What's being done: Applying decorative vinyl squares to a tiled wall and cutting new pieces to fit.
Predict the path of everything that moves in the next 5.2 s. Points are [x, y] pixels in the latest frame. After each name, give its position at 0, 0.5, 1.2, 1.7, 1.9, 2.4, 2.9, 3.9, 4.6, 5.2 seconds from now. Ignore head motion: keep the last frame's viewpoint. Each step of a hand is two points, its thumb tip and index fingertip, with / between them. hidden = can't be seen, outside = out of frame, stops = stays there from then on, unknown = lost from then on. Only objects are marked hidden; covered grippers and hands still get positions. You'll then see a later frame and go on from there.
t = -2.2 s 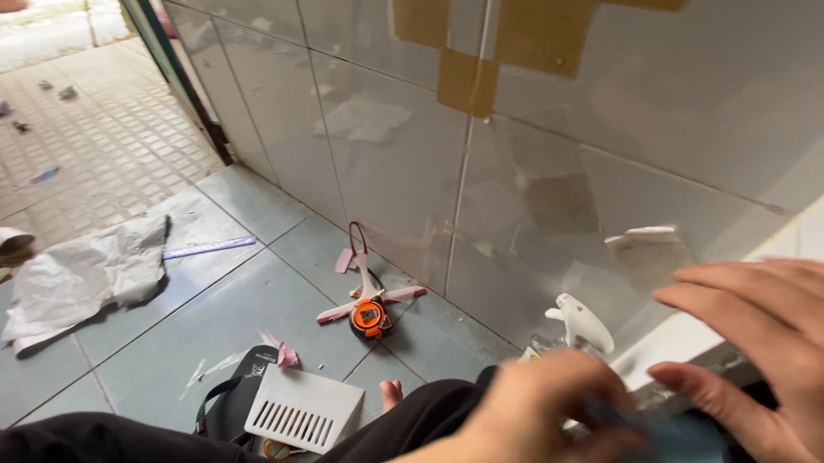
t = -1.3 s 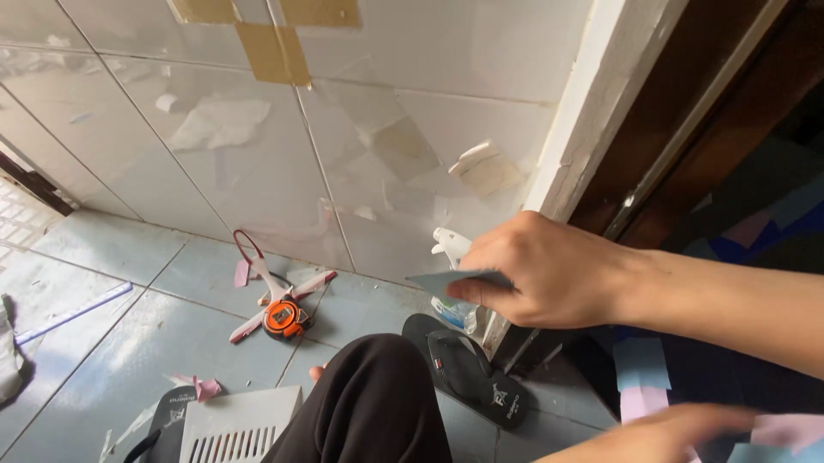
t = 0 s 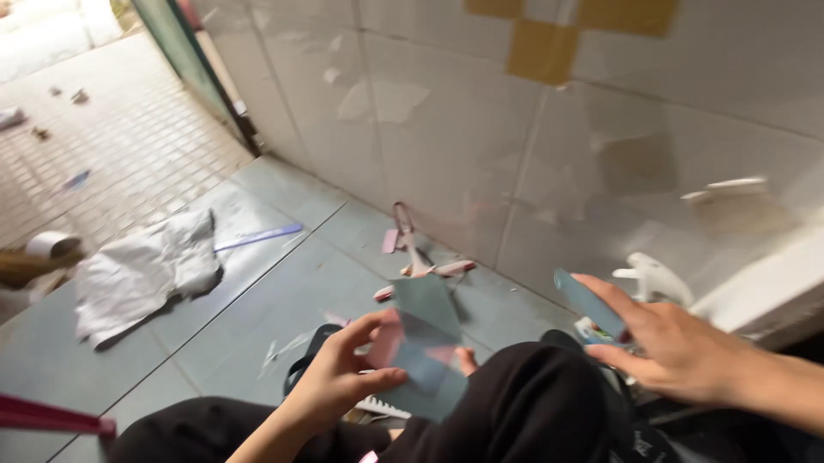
blue vinyl square: [587, 304] [374, 230] [382, 250] [355, 318] [357, 322] [359, 340] [357, 329] [364, 337] stops
bunch of pink and blue vinyl pieces: [418, 347] [269, 319] [299, 327] [295, 346] stops
left hand: [400, 375]/[401, 321] [304, 314]/[304, 301] [335, 330]/[342, 315] [334, 325]/[339, 311] [337, 324]/[342, 323] [337, 325]/[337, 321] [329, 323]/[332, 323] [345, 348]/[332, 352] [345, 337]/[342, 340] [345, 348]/[336, 352]
right hand: [590, 355]/[564, 278] [369, 246]/[374, 226] [374, 264]/[378, 255] [367, 292]/[365, 318] [363, 295]/[364, 318] [355, 320]/[354, 319] [357, 307]/[354, 305] [357, 329]/[362, 310] stops

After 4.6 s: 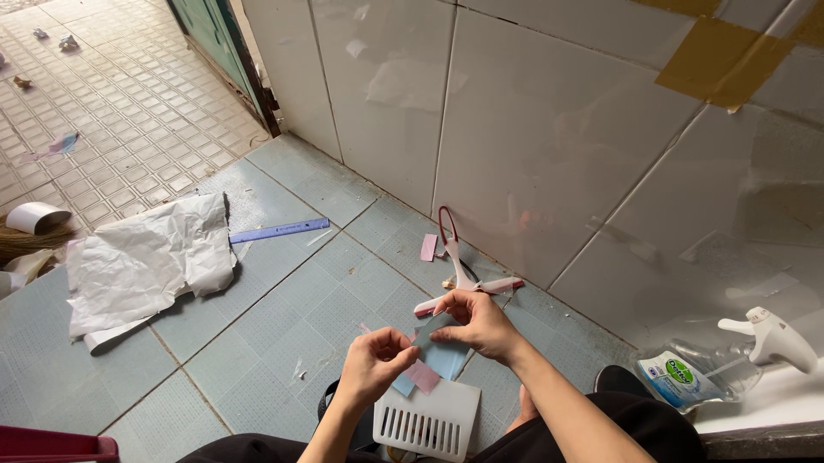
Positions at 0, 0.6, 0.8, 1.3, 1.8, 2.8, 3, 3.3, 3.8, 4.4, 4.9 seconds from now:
blue vinyl square: [440, 347] [439, 352] [439, 353] [443, 338] [438, 348] [438, 347] [437, 344] [437, 342] [435, 337] [433, 338] [426, 329]
left hand: [416, 353]/[410, 354] [416, 364]/[405, 368] [416, 365]/[404, 369] [414, 350]/[404, 347] [414, 348]/[410, 342] [418, 354]/[409, 355] [417, 347]/[406, 350] [413, 341]/[403, 343] [403, 335]/[404, 323] [408, 339]/[404, 332] [398, 333]/[389, 331]
right hand: [433, 338]/[437, 317] [431, 344]/[435, 321] [430, 343]/[436, 321] [441, 325]/[447, 307] [433, 336]/[437, 319] [437, 335]/[439, 319] [436, 332]/[442, 316] [435, 329]/[442, 312] [438, 325]/[442, 309] [436, 328]/[442, 311] [442, 316]/[448, 304]

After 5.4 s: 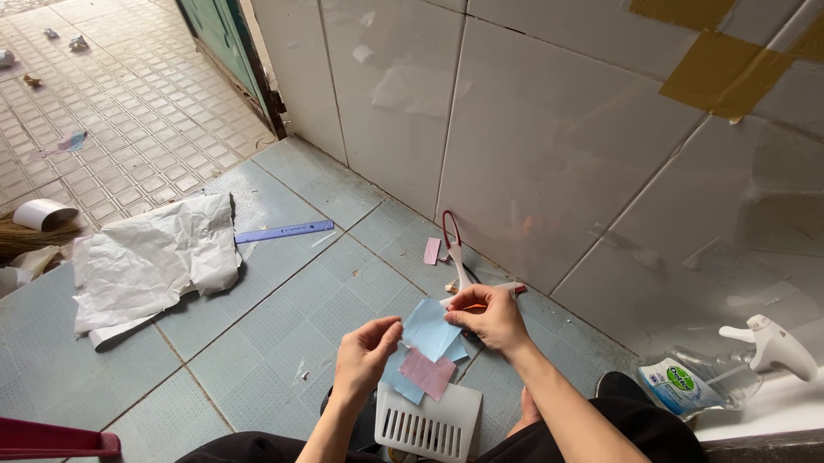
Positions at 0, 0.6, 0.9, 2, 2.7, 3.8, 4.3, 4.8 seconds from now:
left hand: [397, 329]/[396, 322] [399, 331]/[394, 334] [401, 333]/[392, 342] [412, 346]/[399, 354] unknown
right hand: [449, 315]/[452, 303] [447, 320]/[444, 300] [450, 320]/[444, 300] [442, 329]/[435, 305] [432, 335]/[435, 305] unknown

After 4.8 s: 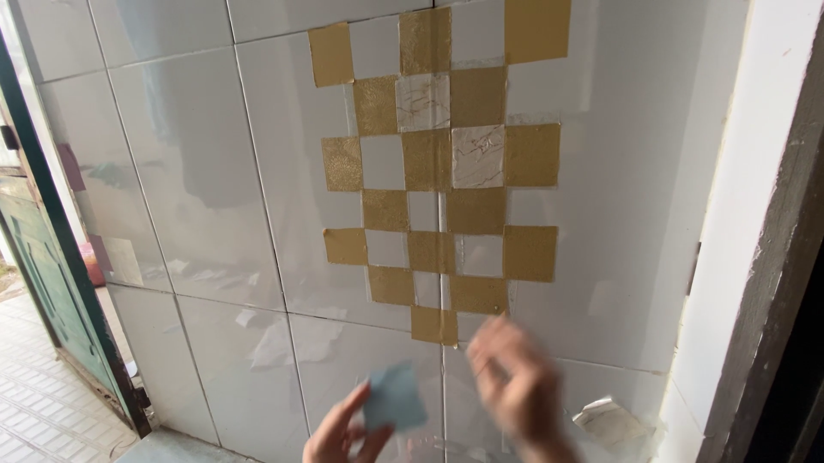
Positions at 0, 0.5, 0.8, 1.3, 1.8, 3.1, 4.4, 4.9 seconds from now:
blue vinyl square: hidden [415, 385] [359, 434] outside outside outside outside outside
right hand: [475, 355]/[475, 355] [441, 350]/[434, 323] [389, 400]/[380, 398] outside outside outside outside outside

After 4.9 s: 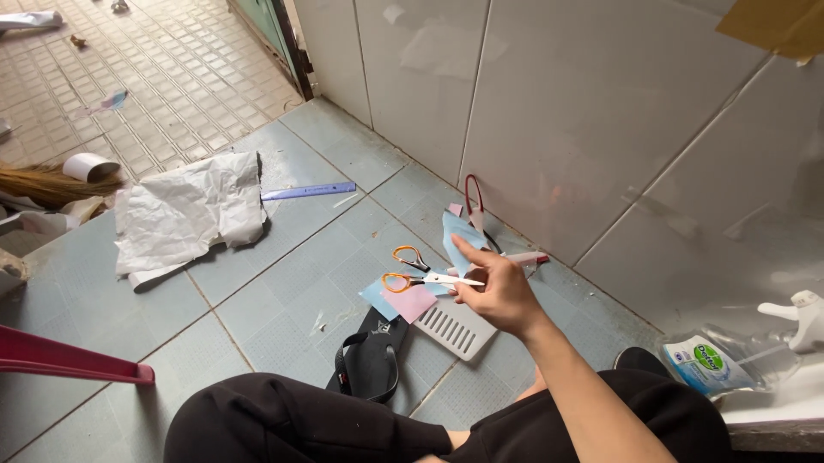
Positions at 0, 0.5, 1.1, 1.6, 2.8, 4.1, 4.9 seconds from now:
blue vinyl square: [462, 240] [452, 245] [432, 280] [431, 285] [418, 291] [445, 272] [443, 274]
orange-handled scissors: [426, 277] [413, 273] [407, 323] [366, 298] [371, 305] [412, 318] [412, 316]
right hand: [460, 287]/[454, 238] [464, 290]/[453, 242] [450, 318]/[427, 288] [457, 291]/[440, 278] [443, 273]/[425, 289] [442, 275]/[445, 263] [438, 280]/[442, 266]

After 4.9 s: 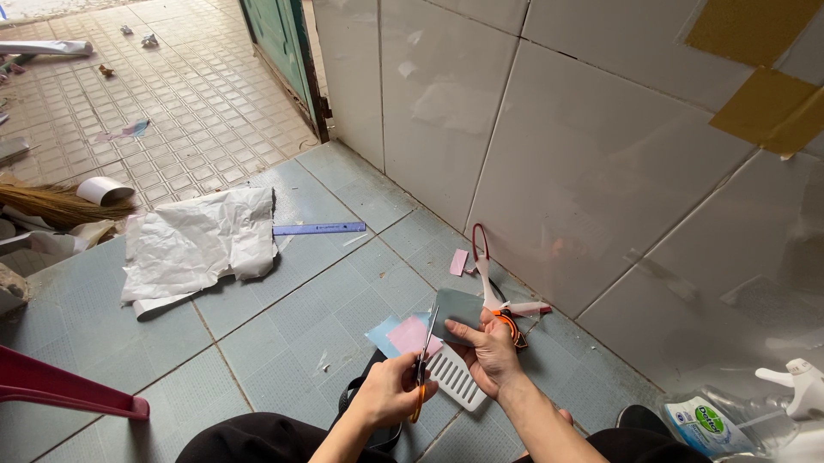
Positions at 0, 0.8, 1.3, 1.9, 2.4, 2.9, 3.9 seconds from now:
right hand: [452, 322]/[456, 307] [451, 322]/[456, 307] [451, 321]/[455, 306] [447, 326]/[452, 309] [447, 326]/[454, 310] [444, 329]/[450, 312] [440, 334]/[444, 315]

